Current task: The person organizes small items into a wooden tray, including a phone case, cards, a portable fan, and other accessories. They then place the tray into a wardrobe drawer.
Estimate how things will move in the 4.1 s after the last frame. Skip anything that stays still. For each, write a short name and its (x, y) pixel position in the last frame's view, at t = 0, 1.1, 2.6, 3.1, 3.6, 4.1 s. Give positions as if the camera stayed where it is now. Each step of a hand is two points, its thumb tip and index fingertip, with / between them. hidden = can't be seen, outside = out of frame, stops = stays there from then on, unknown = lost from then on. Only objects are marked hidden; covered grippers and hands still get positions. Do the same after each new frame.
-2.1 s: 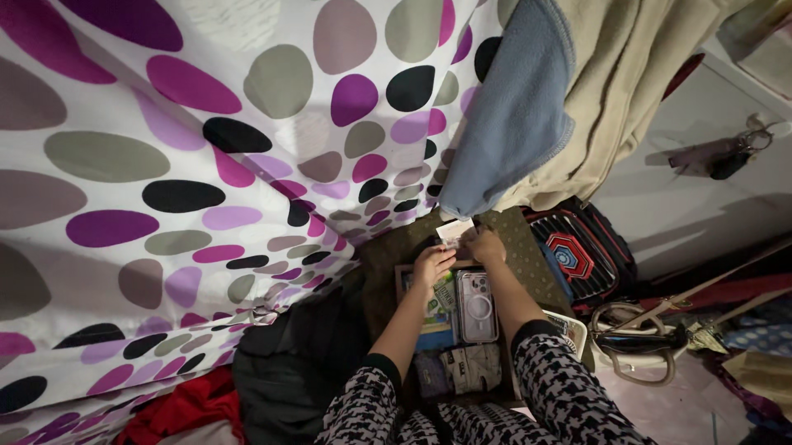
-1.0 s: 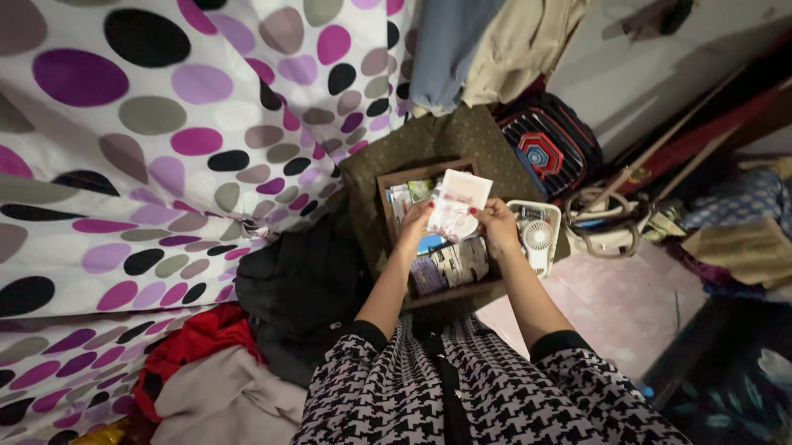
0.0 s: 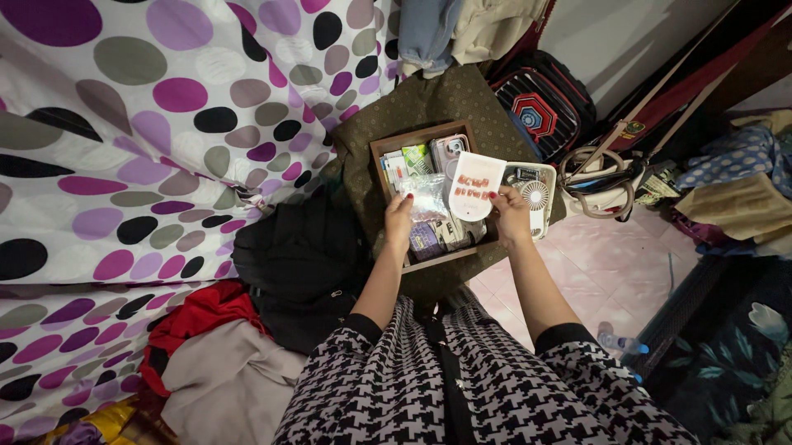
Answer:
white card of press-on nails: (475, 187) (473, 194) (429, 200) (414, 175) stops
small clear plastic packet: (424, 198) (390, 181) (389, 178) hidden hidden hidden
left hand: (411, 196)/(413, 189) (391, 196)/(398, 188) (416, 204)/(414, 199) (401, 180)/(398, 174) (401, 178)/(399, 172) (411, 177)/(391, 168)
right hand: (493, 195)/(492, 189) (489, 207)/(490, 200) (447, 205)/(447, 194) (451, 216)/(452, 204) (448, 218)/(448, 209) (445, 218)/(444, 211)

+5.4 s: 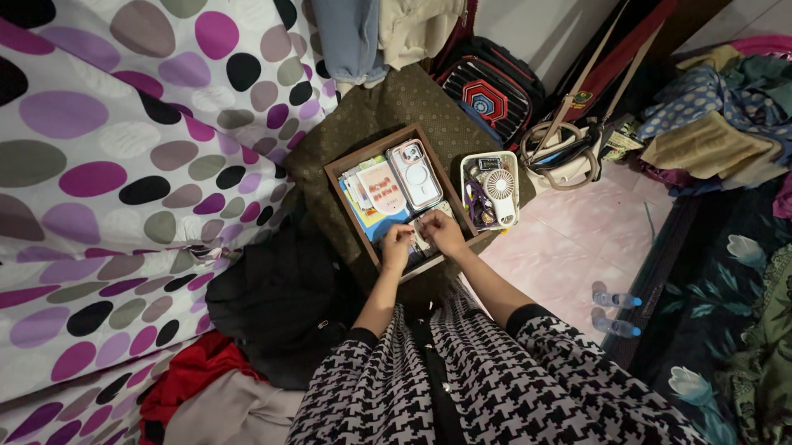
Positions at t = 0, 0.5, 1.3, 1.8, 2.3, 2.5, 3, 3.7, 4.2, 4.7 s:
white portable fan: (500, 190) (500, 190) (510, 178) (518, 174) (514, 172) (506, 173) (476, 187) (481, 181) stops
left hand: (408, 232)/(410, 229) (399, 234)/(401, 231) (399, 234)/(401, 230) (400, 234)/(400, 230) (400, 233)/(400, 230) (401, 234)/(401, 230) (398, 235)/(398, 231) (395, 235)/(396, 230) stops
right hand: (428, 228)/(424, 223) (497, 202)/(501, 198) (506, 200)/(513, 197) (512, 198)/(521, 193) (510, 198)/(518, 192) (503, 198)/(512, 192) (493, 205)/(502, 201) (509, 209)/(508, 207) (503, 223)/(504, 214) (499, 220)/(501, 213)

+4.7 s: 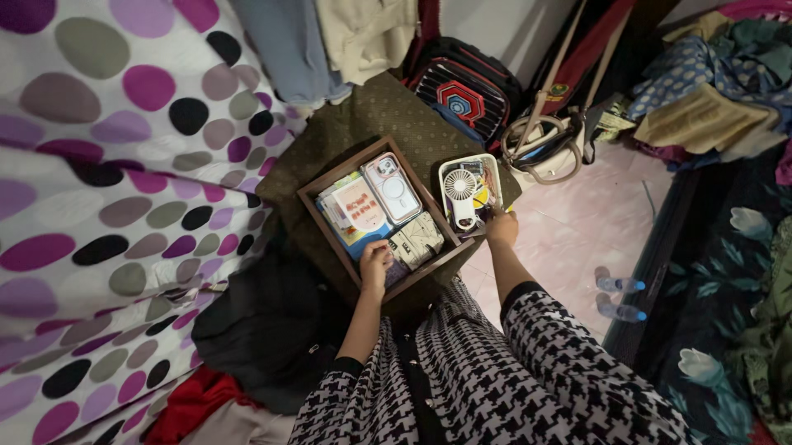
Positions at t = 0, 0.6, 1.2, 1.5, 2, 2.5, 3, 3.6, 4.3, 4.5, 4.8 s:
small pink hair clip: hidden (515, 212) (523, 185) (502, 195) (487, 198) (471, 190) (451, 189) (398, 194) (385, 250) hidden hidden
left hand: (385, 248)/(386, 244) (446, 212)/(450, 205) (464, 207)/(467, 200) (478, 206)/(480, 194) (472, 201)/(475, 196) (452, 196)/(454, 193) (433, 195)/(436, 188) (382, 202)/(384, 195) (353, 213)/(354, 205) (352, 212)/(354, 204) (363, 210)/(364, 203)
right hand: (491, 219)/(493, 212) (518, 205)/(522, 203) (535, 191)/(534, 186) (517, 195)/(521, 187) (504, 200)/(507, 194) (491, 186)/(491, 184) (470, 188)/(469, 185) (415, 190)/(412, 187) (389, 243)/(386, 240) (382, 253)/(380, 250) (380, 259)/(378, 257)

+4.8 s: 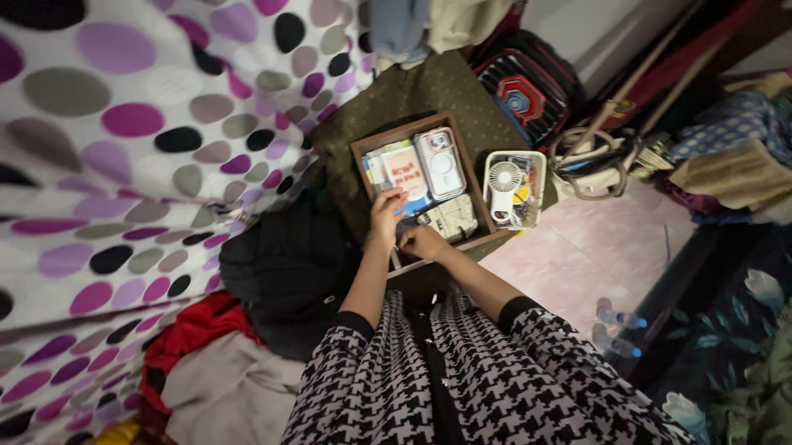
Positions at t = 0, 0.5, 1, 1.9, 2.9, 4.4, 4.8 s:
white portable fan: (504, 183) (504, 183) (504, 183) (504, 183) (504, 183) (357, 172) (310, 198)
white plastic basket: (514, 189) (514, 189) (517, 196) (427, 157) (385, 178) (397, 176) (400, 176)
purple lanyard and dark cord bundle: (520, 200) (520, 200) (520, 200) (520, 200) (395, 187) (402, 194) (393, 196)
left hand: (398, 198)/(399, 192) (432, 201)/(433, 196) (458, 199)/(462, 194) (405, 177)/(396, 171) (376, 209)/(370, 199) (382, 209)/(378, 193) (384, 206)/(382, 193)
right hand: (404, 250)/(402, 248) (530, 206)/(534, 209) (537, 228)/(537, 224) (468, 184)/(464, 183) (397, 187)/(398, 189) (411, 169)/(399, 157) (420, 224)/(398, 222)

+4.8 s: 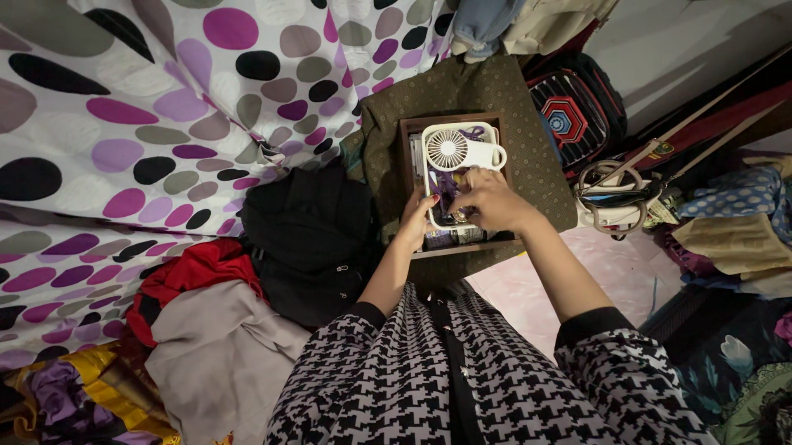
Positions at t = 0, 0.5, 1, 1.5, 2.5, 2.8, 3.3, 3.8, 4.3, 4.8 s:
white plastic basket: (460, 174) (458, 170) (463, 173) (454, 169) (448, 168) (437, 164) (430, 167) (427, 168) (435, 175) (439, 177)
small red and white trinket: hidden hidden (446, 202) (443, 200) (506, 174) (516, 186) (428, 233) hidden hidden hidden
blue-grey correction tape dispenser: hidden (460, 203) (460, 203) (460, 203) (460, 203) (460, 203) (460, 203) (460, 203) (460, 203) (442, 213)
left hand: (435, 198)/(434, 185) (433, 195)/(430, 181) (435, 195)/(435, 184) (431, 194)/(431, 183) (423, 192)/(425, 186) (418, 193)/(419, 184) (411, 195)/(412, 185) (410, 196)/(411, 187) (413, 202)/(416, 192) (419, 203)/(419, 193)
right hand: (472, 224)/(453, 214) (469, 192)/(471, 168) (461, 187)/(465, 171) (453, 210)/(454, 196) (521, 173)/(522, 177) (528, 183)/(528, 187) (434, 239)/(434, 235) (424, 245)/(428, 236) (488, 189)/(487, 191) (453, 218)/(440, 206)

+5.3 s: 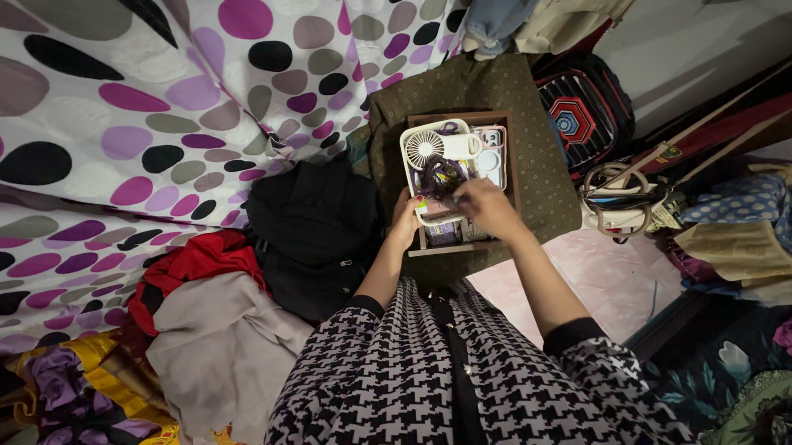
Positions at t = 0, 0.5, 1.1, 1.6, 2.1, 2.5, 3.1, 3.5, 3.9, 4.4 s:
blue-grey correction tape dispenser: (463, 203) (492, 175) (536, 180) (445, 232) hidden hidden hidden hidden hidden hidden
right hand: (465, 208)/(461, 197) (496, 184)/(508, 158) (534, 188)/(551, 163) (447, 223)/(448, 219) (452, 221)/(454, 219) (480, 189)/(479, 184) (460, 172)/(471, 163) (450, 183)/(457, 179) (457, 202)/(450, 195) (449, 201)/(444, 189)

